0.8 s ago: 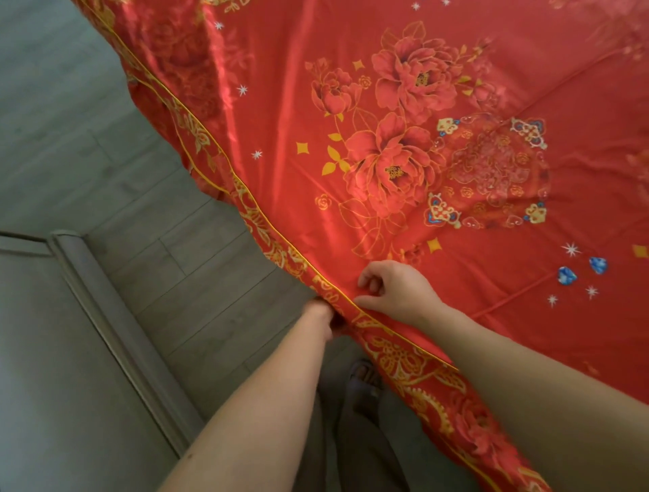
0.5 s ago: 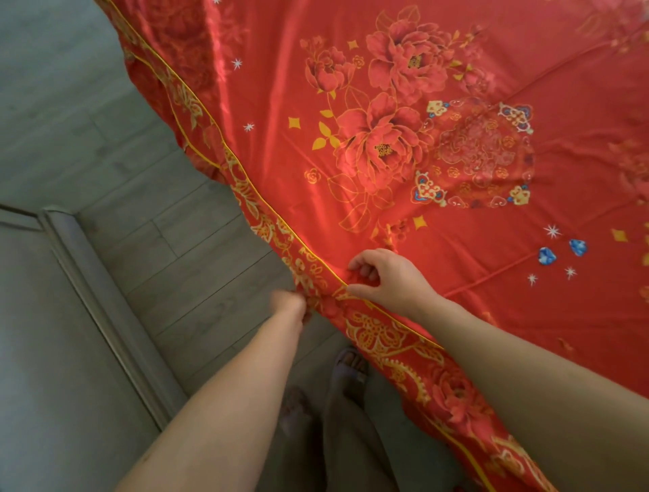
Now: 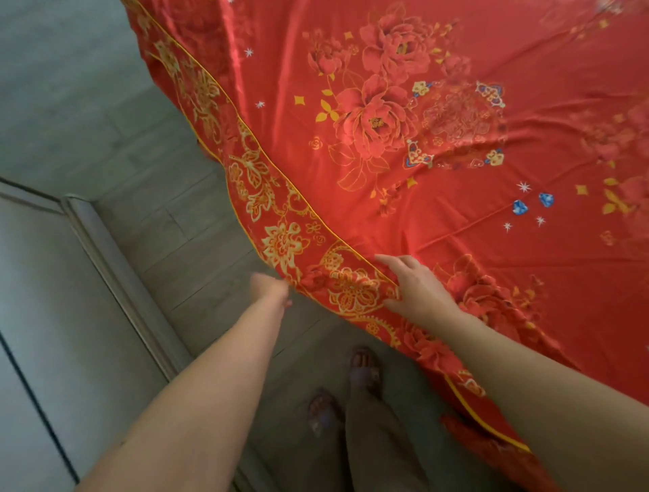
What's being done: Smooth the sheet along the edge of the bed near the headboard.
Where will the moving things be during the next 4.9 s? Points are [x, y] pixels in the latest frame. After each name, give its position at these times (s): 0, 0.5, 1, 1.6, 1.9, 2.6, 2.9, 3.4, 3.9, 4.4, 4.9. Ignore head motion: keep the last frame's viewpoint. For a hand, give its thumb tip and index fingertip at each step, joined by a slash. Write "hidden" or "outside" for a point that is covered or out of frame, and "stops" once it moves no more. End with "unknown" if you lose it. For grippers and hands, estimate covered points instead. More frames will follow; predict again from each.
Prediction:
red floral bed sheet: [431, 167] [490, 228] [580, 281] [604, 315] [643, 326] outside outside outside outside outside outside
left hand: [283, 283]/[280, 281] [440, 370]/[430, 344] [472, 405]/[475, 406] [468, 399]/[478, 386] [537, 448]/[546, 440] outside outside outside outside outside outside
right hand: [386, 304]/[376, 256] [463, 371]/[476, 357] [558, 470]/[554, 457] [583, 488]/[583, 480] outside outside outside outside outside outside outside

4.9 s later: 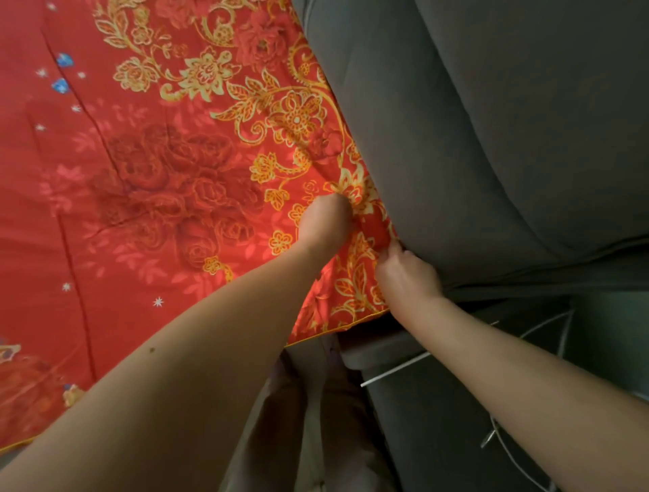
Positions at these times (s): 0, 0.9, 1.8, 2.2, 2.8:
red floral bed sheet: [172, 183] [127, 204] [142, 166] [134, 175] [95, 208]
left hand: [345, 221]/[345, 219] [171, 239]/[172, 225] [198, 157]/[201, 137] [220, 207]/[220, 181] [204, 309]/[227, 286]
right hand: [395, 259]/[391, 247] [271, 259]/[273, 217] [295, 91]/[311, 58] [270, 240]/[268, 203] [331, 282]/[339, 246]

